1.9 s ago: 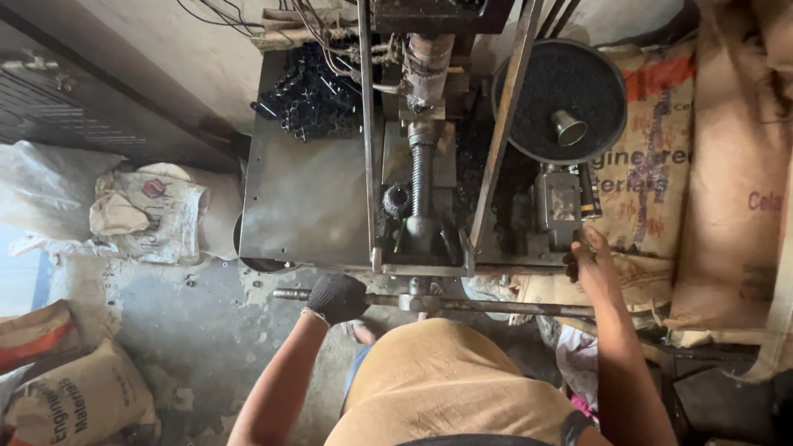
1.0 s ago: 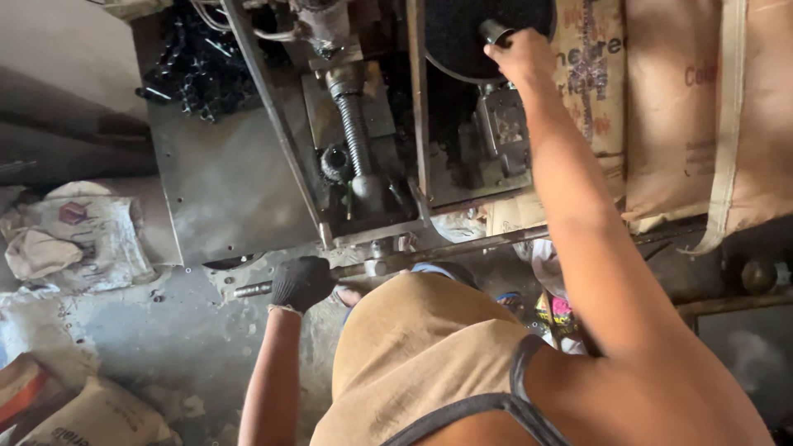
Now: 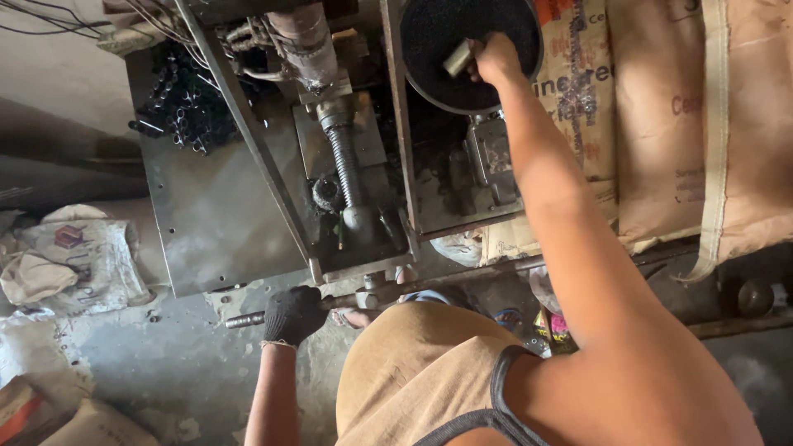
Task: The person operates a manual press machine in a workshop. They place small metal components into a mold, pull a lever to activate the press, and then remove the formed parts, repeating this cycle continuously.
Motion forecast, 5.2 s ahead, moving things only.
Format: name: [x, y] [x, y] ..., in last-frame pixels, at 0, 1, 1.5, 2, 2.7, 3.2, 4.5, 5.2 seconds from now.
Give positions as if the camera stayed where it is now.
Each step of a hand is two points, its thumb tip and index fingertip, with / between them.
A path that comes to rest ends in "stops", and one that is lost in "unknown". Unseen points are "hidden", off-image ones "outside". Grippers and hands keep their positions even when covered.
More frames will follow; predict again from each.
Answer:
small steel cup: [461, 57] hidden hidden hidden [477, 48] stops
long steel screw handle bar: [375, 296] [399, 257] [402, 252] [397, 253] [395, 251] [399, 261] [415, 248] [418, 253]
black-handled control lever: hidden [531, 185] [531, 185] [531, 185] [504, 109] [516, 113] [526, 104] [528, 163]
left hand: [329, 301]/[317, 310] [327, 297]/[321, 295] [325, 293]/[318, 290] [298, 308]/[282, 302] [299, 287]/[285, 290] [297, 298]/[290, 299] [303, 296]/[295, 292] [292, 296]/[284, 296]

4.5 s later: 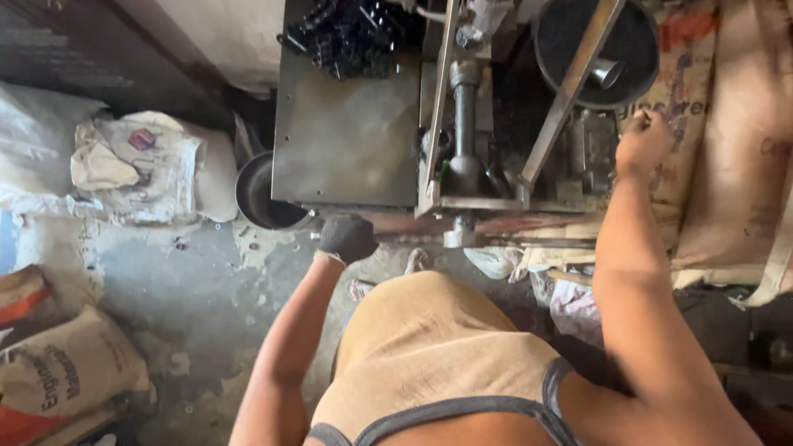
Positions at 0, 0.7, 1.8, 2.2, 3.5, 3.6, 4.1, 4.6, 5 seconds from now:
long steel screw handle bar: [462, 239] [463, 243] [495, 255] [474, 242] [454, 228] [458, 220] stops
black-handled control lever: [641, 123] [619, 176] [624, 168] stops
brass-colored mold block: [470, 52] hidden hidden hidden hidden hidden [456, 70] [435, 55] [386, 115]
left hand: [373, 242]/[363, 237] [362, 238]/[352, 238] [374, 249]/[365, 248] [401, 255]/[405, 246] [376, 157]/[381, 143] [402, 129]/[404, 113] [430, 73]/[416, 59] [438, 68]/[413, 43] [377, 127]/[361, 96]
right hand: [638, 108]/[639, 111] [615, 174]/[617, 171] [719, 234]/[700, 232] [662, 230]/[660, 214] [584, 164]/[588, 153] [545, 122]/[548, 111] [488, 77]/[490, 74] [506, 63]/[512, 53] [475, 161]/[481, 150]

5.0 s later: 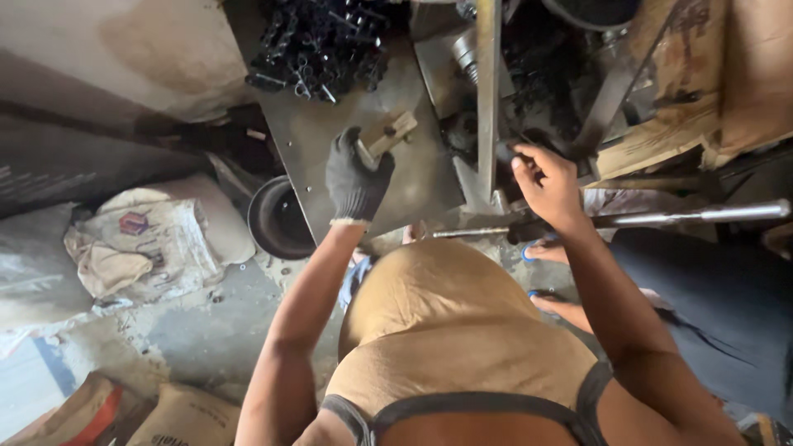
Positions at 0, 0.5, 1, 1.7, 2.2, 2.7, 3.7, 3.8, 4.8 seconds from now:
brass-colored mold block: [388, 136] [367, 199] [379, 194] [399, 201] [353, 217] [350, 211] [353, 209] [350, 210] [389, 157]
left hand: [385, 155]/[354, 128] [389, 220]/[342, 169] [376, 173]/[370, 147] [404, 218]/[397, 161] [369, 241]/[327, 188] [372, 240]/[311, 190] [374, 237]/[328, 194] [368, 238]/[325, 192] [397, 173]/[371, 150]
right hand: [514, 159]/[516, 145] [513, 154]/[515, 147] [520, 150]/[523, 146] [528, 153]/[530, 148] [414, 179]/[419, 165] [406, 164]/[410, 162] [422, 206]/[394, 170] [421, 218]/[391, 179] [525, 180]/[531, 158]

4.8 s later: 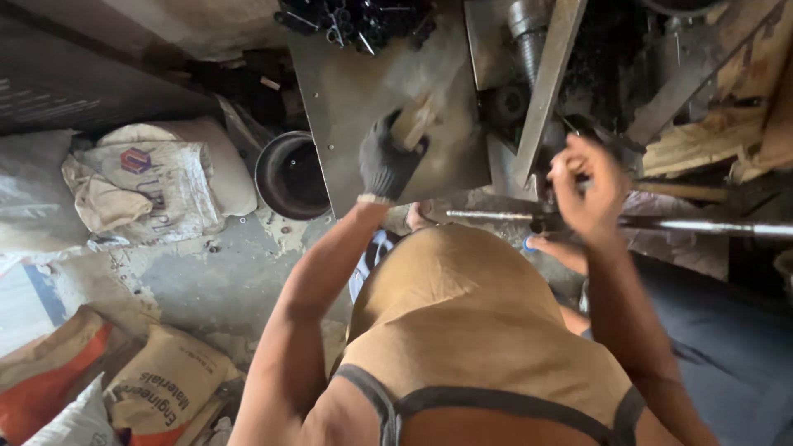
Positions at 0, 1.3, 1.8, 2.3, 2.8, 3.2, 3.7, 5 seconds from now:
long steel screw handle bar: [548, 222] [548, 222] [548, 222] [546, 218] [544, 216] [546, 213] [546, 224] [515, 203]
brass-colored mold block: [418, 120] outside outside outside stops
left hand: [422, 140]/[398, 111] outside [485, 20]/[481, 3] [380, 191]/[377, 172] [399, 212]/[399, 197] [455, 246]/[455, 221] [453, 243]/[442, 231] [457, 229]/[455, 228]
right hand: [560, 162]/[572, 139] [564, 140]/[568, 141] [575, 117]/[580, 110] [673, 229]/[671, 218] [500, 245]/[487, 232] [724, 198]/[697, 197] [787, 198]/outside [712, 157]/[714, 152]

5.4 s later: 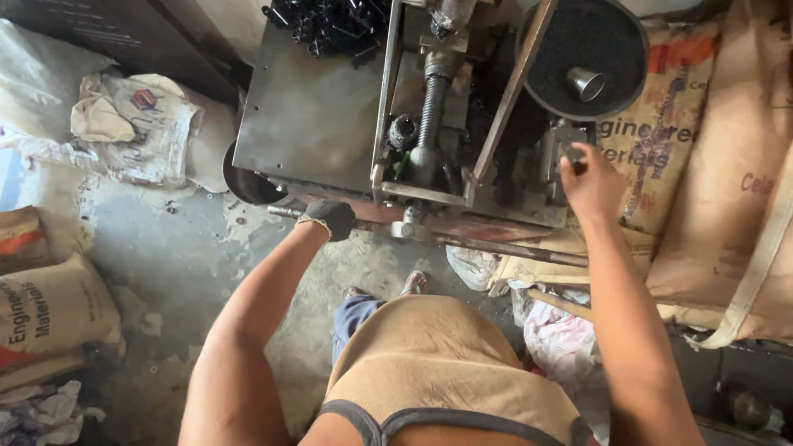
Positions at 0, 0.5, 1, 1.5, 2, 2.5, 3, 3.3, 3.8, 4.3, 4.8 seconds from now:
long steel screw handle bar: [411, 232] [407, 235] [412, 233] [415, 233] [418, 238] [418, 239] [421, 238] [421, 237] [425, 235] [427, 251] [429, 231]
black-handled control lever: [575, 156] [591, 140] [595, 133] [600, 131] [603, 130] [602, 129] [606, 128] [608, 131] [611, 136] [620, 134] [595, 195]
left hand: [345, 226]/[346, 226] [345, 227]/[342, 224] [346, 226]/[355, 228] [358, 222]/[366, 222] [368, 226]/[350, 230] [367, 230]/[350, 230] [368, 227]/[352, 227] [369, 227]/[352, 227] [366, 230]/[354, 226] [369, 231]/[355, 230] [372, 220]/[361, 219]
right hand: [565, 159]/[577, 145] [589, 134]/[592, 132] [586, 125]/[594, 123] [589, 122]/[594, 121] [593, 123]/[597, 122] [595, 123]/[598, 122] [599, 123]/[601, 122] [601, 126]/[602, 125] [609, 126]/[608, 132] [639, 132]/[632, 122] [590, 185]/[591, 188]

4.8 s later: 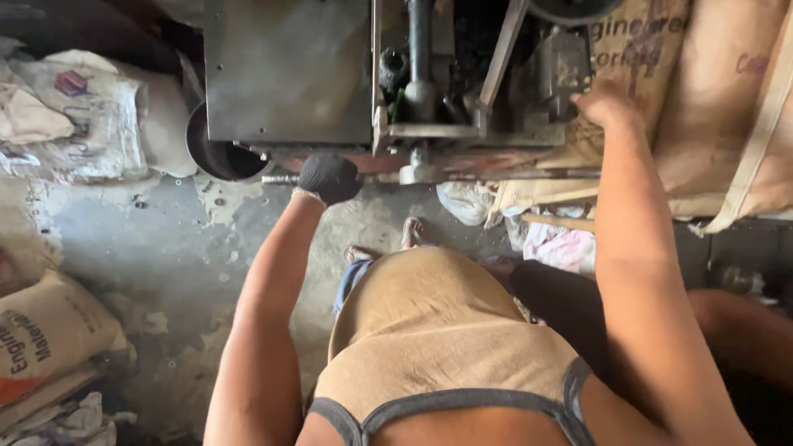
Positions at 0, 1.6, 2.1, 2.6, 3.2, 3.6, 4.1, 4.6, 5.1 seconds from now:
long steel screw handle bar: [420, 175] [434, 166] [457, 172] [442, 173] [455, 180] [409, 147] stops
black-handled control lever: [587, 97] [591, 67] stops
brass-colored mold block: hidden hidden hidden hidden hidden hidden outside outside [285, 21]
left hand: [361, 177]/[348, 179] [313, 172]/[301, 173] [343, 172]/[342, 171] [299, 110]/[305, 101] [292, 116]/[298, 107] [299, 94]/[307, 83] outside outside [287, 55]/[258, 11]
right hand: [576, 87]/[577, 91] [652, 104]/[624, 108] [681, 151]/[658, 144] [335, 167]/[336, 161] [646, 136]/[628, 141] [550, 57]/[547, 54] outside outside [402, 59]/[409, 50]

